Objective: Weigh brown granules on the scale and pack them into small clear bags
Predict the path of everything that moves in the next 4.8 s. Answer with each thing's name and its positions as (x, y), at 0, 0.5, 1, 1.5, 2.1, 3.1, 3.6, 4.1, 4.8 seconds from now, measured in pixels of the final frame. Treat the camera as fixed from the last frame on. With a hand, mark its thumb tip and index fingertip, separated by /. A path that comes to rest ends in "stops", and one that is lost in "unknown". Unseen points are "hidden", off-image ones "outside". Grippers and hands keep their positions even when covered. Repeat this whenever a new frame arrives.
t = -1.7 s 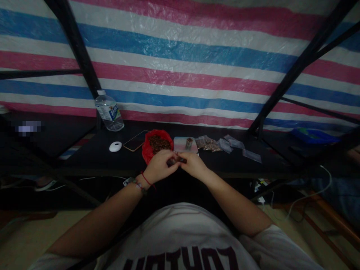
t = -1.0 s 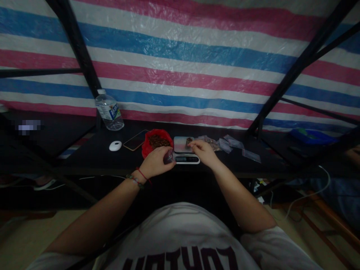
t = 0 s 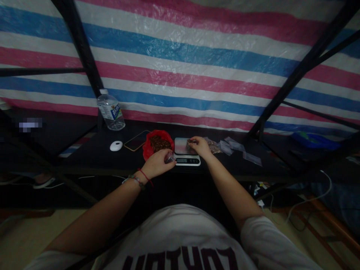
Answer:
small clear plastic bag: (169, 157) (169, 157) (169, 157) (168, 155) (163, 156) (162, 151) (168, 154) (170, 156) (173, 160)
small clear measuring cup: (190, 146) (190, 146) (190, 146) (190, 146) (190, 146) (190, 146) (189, 145) (188, 146) (184, 157)
left hand: (175, 162)/(174, 155) (175, 163)/(174, 156) (175, 162)/(174, 155) (174, 159)/(172, 149) (168, 160)/(163, 155) (167, 154)/(163, 146) (173, 160)/(171, 148) (177, 162)/(172, 150) (181, 167)/(178, 158)
right hand: (190, 144)/(190, 141) (190, 145)/(189, 140) (189, 147)/(189, 138) (210, 144)/(208, 147) (208, 151)/(207, 144) (197, 145)/(197, 141) (187, 146)/(189, 139) (184, 151)/(184, 140) (179, 164)/(178, 154)

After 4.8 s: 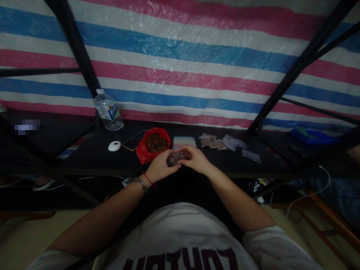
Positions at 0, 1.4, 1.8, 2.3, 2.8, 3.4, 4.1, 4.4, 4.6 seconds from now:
small clear plastic bag: (172, 159) (165, 162) (167, 175) (165, 162) (169, 175) (171, 178) stops
small clear measuring cup: (182, 155) (187, 144) stops
left hand: (180, 166)/(177, 156) (168, 150)/(172, 148) (176, 167)/(180, 163) (166, 158)/(173, 155) (170, 182)/(182, 179) (172, 187)/(182, 184) stops
right hand: (178, 163)/(177, 152) (184, 142)/(183, 134) (173, 169)/(172, 169) (172, 140)/(169, 141) (153, 152)/(148, 146) (152, 151)/(146, 145) (154, 151)/(149, 148) (155, 151)/(151, 150) (155, 148)/(151, 149)

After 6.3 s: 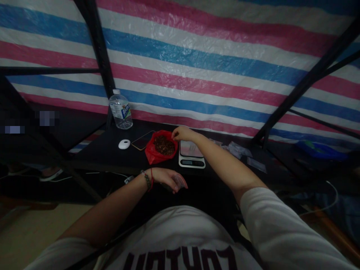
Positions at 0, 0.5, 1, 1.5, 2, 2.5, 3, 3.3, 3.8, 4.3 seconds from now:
small clear plastic bag: (178, 181) (179, 182) (179, 182) (179, 182) (179, 182) (178, 182) (179, 181) (179, 183) (178, 173) (177, 173)
left hand: (179, 193)/(188, 189) (178, 194)/(187, 190) (178, 194)/(187, 190) (178, 193)/(187, 190) (178, 193)/(187, 190) (177, 193)/(187, 190) (177, 194)/(187, 190) (178, 193)/(187, 189) (182, 180)/(186, 173) (182, 177)/(185, 172)
right hand: (175, 140)/(172, 139) (194, 143)/(190, 144) (195, 143)/(190, 143) (195, 141)/(192, 140) (201, 145)/(198, 145) (195, 140)/(194, 141) (197, 136)/(194, 136) (200, 134)/(193, 130) (178, 142)/(173, 141) (169, 153)/(164, 153)

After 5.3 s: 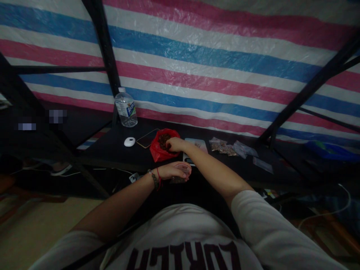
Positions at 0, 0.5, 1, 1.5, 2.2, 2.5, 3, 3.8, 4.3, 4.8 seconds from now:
small clear plastic bag: (182, 173) (182, 174) (182, 174) (182, 176) (182, 176) (181, 172) (184, 171) (180, 162) (178, 157) (181, 162)
left hand: (187, 179)/(190, 173) (187, 180)/(190, 174) (188, 180)/(191, 174) (188, 182)/(191, 177) (188, 181)/(190, 177) (187, 177)/(191, 171) (190, 178)/(193, 170) (189, 164)/(188, 156) (185, 159)/(183, 151) (188, 171)/(188, 163)
right hand: (170, 150)/(166, 149) (171, 147)/(167, 147) (171, 147)/(167, 146) (197, 138)/(193, 137) (200, 140)/(196, 140) (202, 140)/(195, 138) (191, 172)/(186, 175) (211, 153)/(205, 152) (216, 149)/(211, 147) (213, 151)/(208, 150)

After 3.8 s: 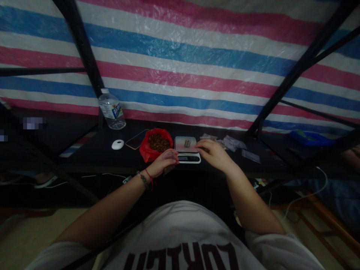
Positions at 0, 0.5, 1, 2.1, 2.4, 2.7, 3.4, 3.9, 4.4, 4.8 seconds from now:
small clear plastic bag: (170, 160) (167, 155) (171, 160) (176, 171) stops
left hand: (178, 162)/(177, 154) (174, 157)/(172, 149) (178, 168)/(178, 160) (181, 185)/(184, 173) (181, 185)/(183, 174) (181, 185)/(183, 174) (182, 183)/(184, 174) stops
right hand: (199, 149)/(193, 149) (204, 145)/(200, 143) (202, 147)/(197, 146) (163, 150)/(156, 150) (163, 149)/(159, 149) (162, 146)/(157, 147) (162, 142)/(158, 139) (189, 137)/(186, 136) (188, 139)/(186, 139) (188, 139)/(186, 139)

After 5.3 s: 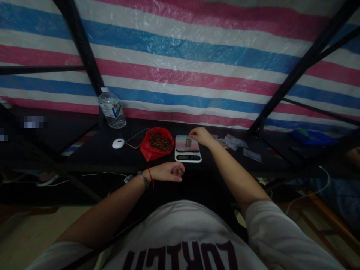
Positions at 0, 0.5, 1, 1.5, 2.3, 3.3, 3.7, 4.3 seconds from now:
small clear plastic bag: (177, 171) (177, 172) (177, 172) (176, 171) (174, 168) (160, 148) (168, 157) (171, 160)
left hand: (183, 182)/(184, 175) (183, 182)/(184, 175) (183, 182)/(184, 175) (182, 182)/(184, 175) (180, 176)/(180, 170) (164, 150)/(161, 149) (171, 161)/(173, 157) (173, 165)/(175, 161)
right hand: (191, 136)/(189, 136) (191, 137)/(189, 137) (191, 133)/(186, 132) (204, 142)/(200, 140) (206, 147)/(203, 147) (164, 144)/(164, 145) (165, 144)/(165, 144) (167, 140)/(162, 139)

